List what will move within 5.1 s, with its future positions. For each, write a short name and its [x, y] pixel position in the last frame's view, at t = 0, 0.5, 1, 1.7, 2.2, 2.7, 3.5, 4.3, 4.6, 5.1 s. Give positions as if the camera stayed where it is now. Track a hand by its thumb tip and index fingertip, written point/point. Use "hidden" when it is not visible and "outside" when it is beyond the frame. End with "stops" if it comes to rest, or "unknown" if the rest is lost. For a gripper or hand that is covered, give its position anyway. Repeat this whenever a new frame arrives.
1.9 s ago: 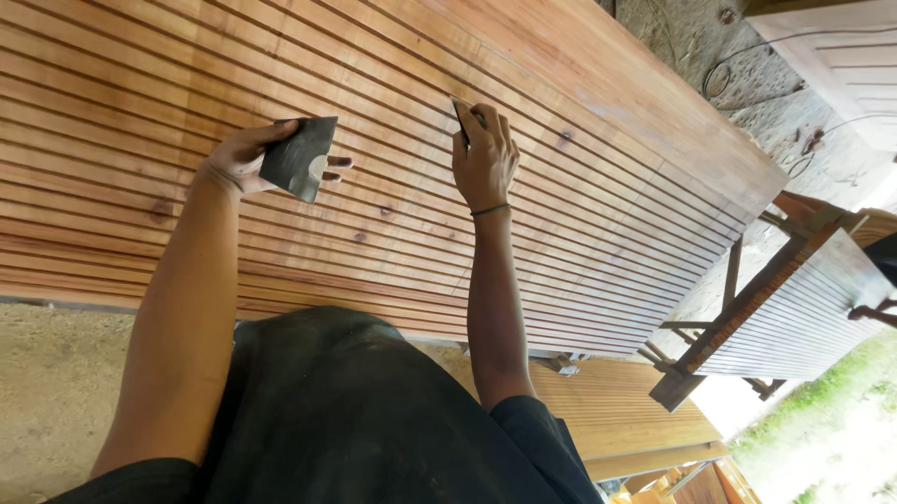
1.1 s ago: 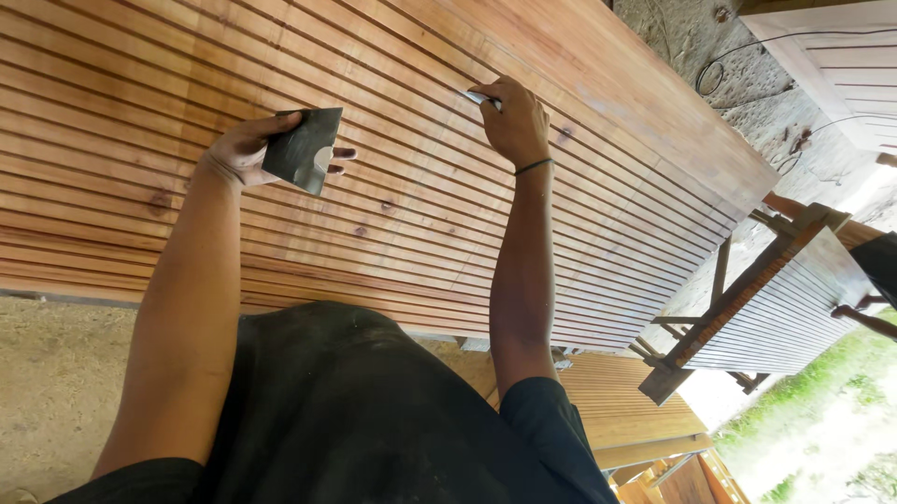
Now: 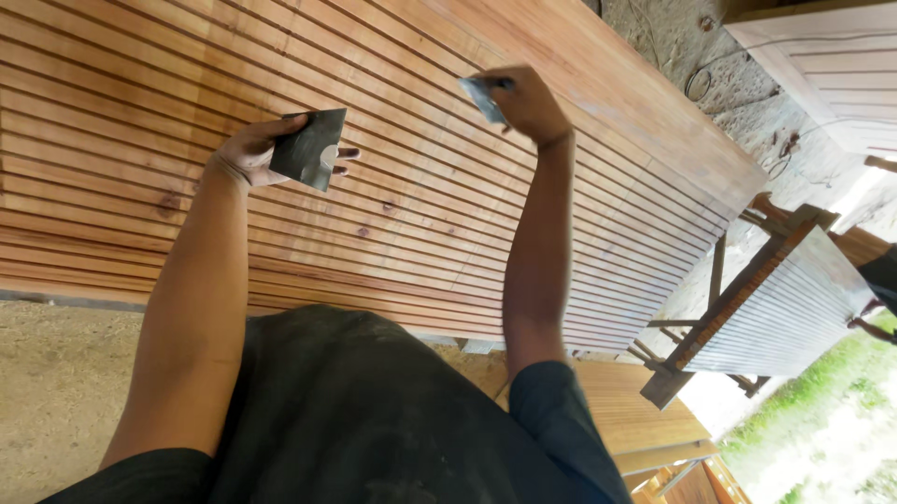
dark metal putty scraper: [310, 147] [312, 146] [317, 156] [323, 151] [323, 157] [323, 162] [325, 159] [327, 158] [324, 147] [321, 149]
dark metal putty scraper: [485, 98] [440, 105] [448, 136] [450, 113] [452, 128] [469, 137] [486, 107] [473, 114] [496, 96] [487, 86]
right hand: [494, 98]/[477, 86] [439, 123]/[443, 102] [470, 136]/[461, 123] [469, 114]/[460, 106] [463, 132]/[459, 122] [479, 139]/[469, 127] [484, 118]/[481, 95] [472, 125]/[477, 97] [484, 98]/[482, 89] [486, 90]/[480, 84]

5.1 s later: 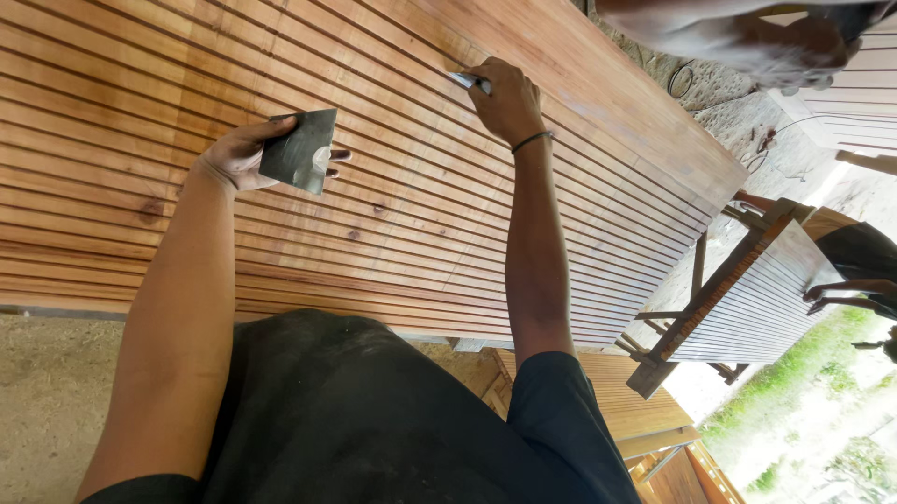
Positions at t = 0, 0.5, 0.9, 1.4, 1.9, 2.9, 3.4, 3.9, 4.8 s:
dark metal putty scraper: [300, 150] [303, 154] [318, 148] [421, 188] [378, 241] [225, 91] [165, 129] [179, 135] [177, 137]
dark metal putty scraper: [471, 81] [467, 80] [462, 145] [487, 241] [487, 290] [408, 205] [421, 130] [416, 140] [422, 120]
left hand: [294, 121]/[327, 132] [295, 126]/[332, 137] [292, 113]/[329, 115] [387, 163]/[410, 162] [339, 204]/[366, 211] [164, 65]/[206, 51] [132, 103]/[169, 100] [146, 103]/[184, 102] [142, 107]/[180, 108]
right hand: [471, 86]/[465, 79] [464, 82]/[462, 74] [464, 140]/[459, 114] [488, 265]/[498, 233] [489, 296]/[470, 278] [416, 203]/[404, 179] [436, 133]/[430, 127] [432, 139]/[428, 130] [436, 121]/[430, 113]

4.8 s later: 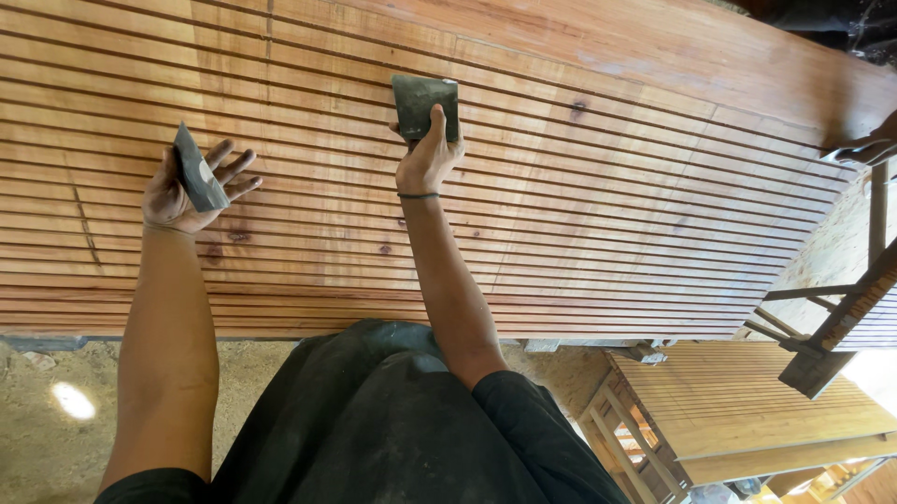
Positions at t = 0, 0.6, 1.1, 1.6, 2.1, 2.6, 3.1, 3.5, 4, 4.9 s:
dark metal putty scraper: [425, 108] [424, 79] [427, 108] [428, 96] [536, 113] [470, 78] [477, 62] [475, 61] [488, 62] [442, 71]
left hand: [165, 150]/[194, 145] [169, 152]/[199, 147] [167, 154]/[197, 145] [162, 151]/[193, 141] [164, 139]/[198, 126] [163, 135]/[204, 119] [146, 138]/[195, 120] [153, 135]/[204, 118] [158, 135]/[207, 119] [173, 136]/[209, 124]
right hand: [439, 106]/[434, 98] [443, 75]/[449, 77] [440, 103]/[444, 96] [443, 101]/[454, 92] [525, 103]/[518, 79] [474, 86]/[465, 60] [481, 63]/[476, 57] [476, 63]/[473, 54] [479, 51]/[486, 45] [455, 78]/[453, 73]

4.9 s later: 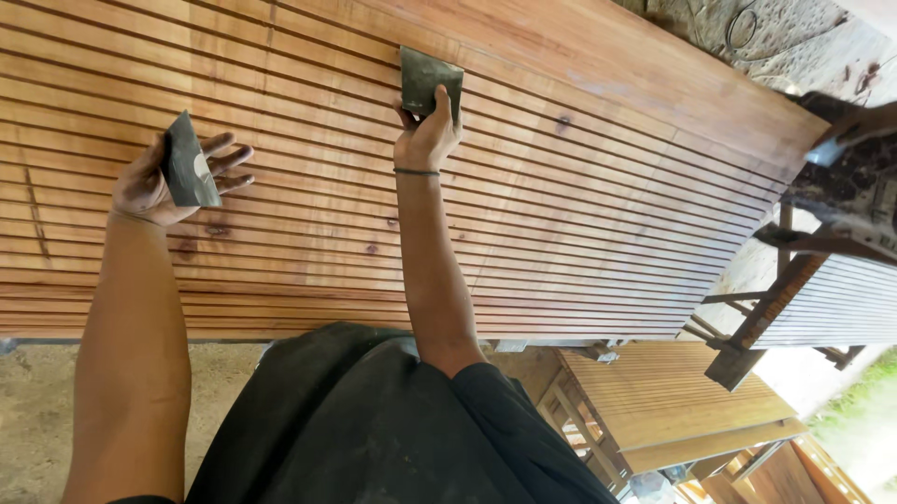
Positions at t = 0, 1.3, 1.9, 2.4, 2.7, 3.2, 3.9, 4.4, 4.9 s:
dark metal putty scraper: [189, 165] [175, 156] [333, 243] [389, 318] [371, 359] [364, 388] [368, 372] [378, 289] [391, 265]
dark metal putty scraper: [430, 83] [513, 110] [470, 293] [448, 383] [453, 414] [419, 391] [405, 394] [388, 372] [481, 348]
left hand: [156, 134]/[196, 123] [145, 139]/[183, 131] [294, 237]/[333, 206] [350, 295]/[363, 283] [325, 346]/[353, 322] [368, 380]/[383, 353] [366, 348]/[342, 376] [355, 285]/[367, 291] [357, 250]/[384, 248]
right hand: [443, 90]/[441, 84] [523, 133]/[520, 123] [482, 300]/[474, 275] [461, 391]/[455, 374] [457, 411]/[442, 408] [414, 405]/[394, 402] [408, 409]/[387, 409] [400, 371]/[375, 371] [508, 357]/[497, 351]

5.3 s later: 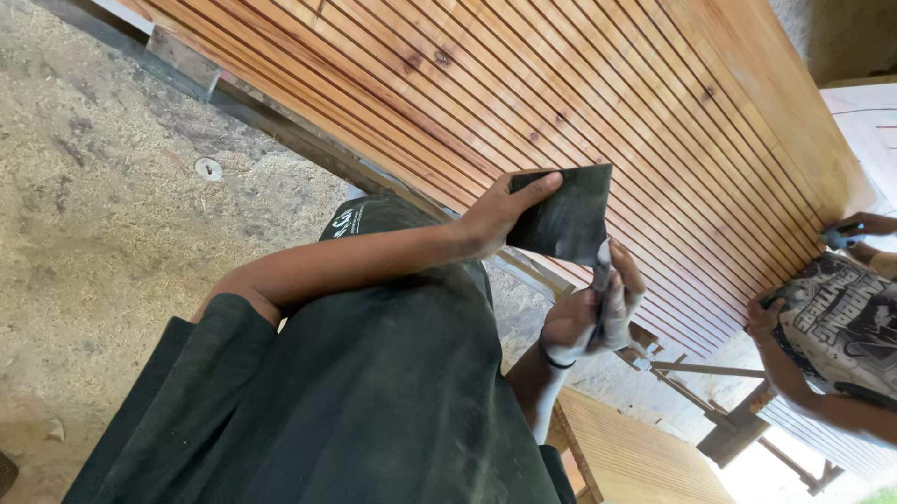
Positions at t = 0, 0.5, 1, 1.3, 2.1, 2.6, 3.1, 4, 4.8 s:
dark metal putty scraper: [563, 214] [570, 254] [545, 229] [538, 216] [340, 41] [351, 54] [356, 54] stops
dark metal putty scraper: [601, 290] [620, 307] [590, 308] [579, 280] [522, 196] [498, 189] [497, 196] [506, 190] [492, 184]
left hand: [555, 176]/[568, 199] [564, 215]/[578, 240] [548, 210]/[519, 231] [545, 195]/[519, 215] [329, 10]/[350, 26] [336, 20]/[360, 31] [339, 19]/[361, 32] [346, 12]/[380, 24] [348, 22]/[378, 32]
right hand: [598, 297]/[619, 275] [591, 313]/[605, 283] [557, 320]/[570, 292] [545, 289]/[558, 259] [517, 206]/[521, 185] [487, 197]/[497, 172] [483, 203]/[495, 180] [484, 196]/[493, 170] [482, 189]/[494, 165]

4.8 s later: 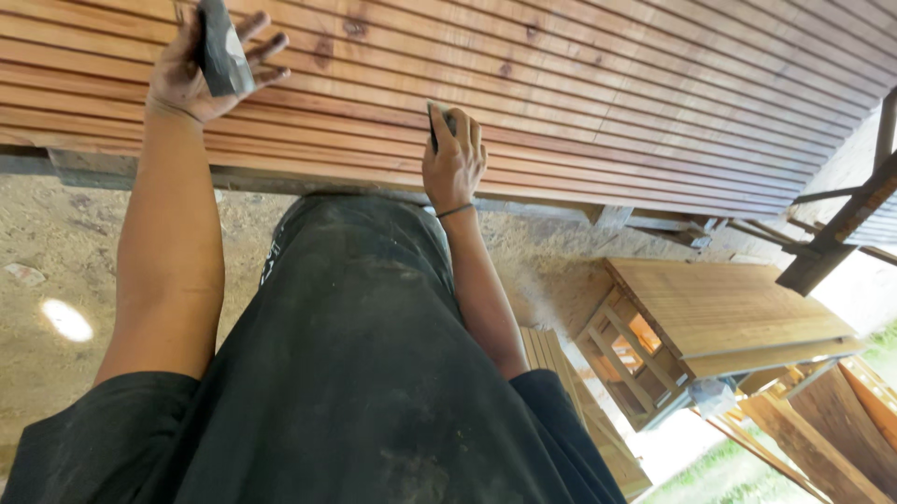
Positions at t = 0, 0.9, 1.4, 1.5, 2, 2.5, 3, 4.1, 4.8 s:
dark metal putty scraper: [223, 49] [223, 49] [231, 54] [226, 43] [229, 59] [229, 58] [239, 49] [239, 61] [281, 46]
dark metal putty scraper: [439, 125] [463, 109] [432, 106] [428, 96] [461, 104] [464, 105] [438, 93] [471, 97] [412, 83]
left hand: [183, 18]/[225, 12] [184, 20]/[221, 14] [186, 14]/[227, 7] [185, 13]/[226, 14] [189, 25]/[226, 22] [192, 24]/[230, 20] [203, 16]/[238, 13] [201, 23]/[240, 17] [240, 17]/[270, 1]
right hand: [431, 135]/[431, 103] [454, 130]/[444, 104] [427, 117]/[429, 83] [422, 118]/[422, 86] [448, 120]/[444, 77] [459, 118]/[444, 90] [434, 111]/[429, 74] [462, 115]/[449, 78] [415, 93]/[399, 60]

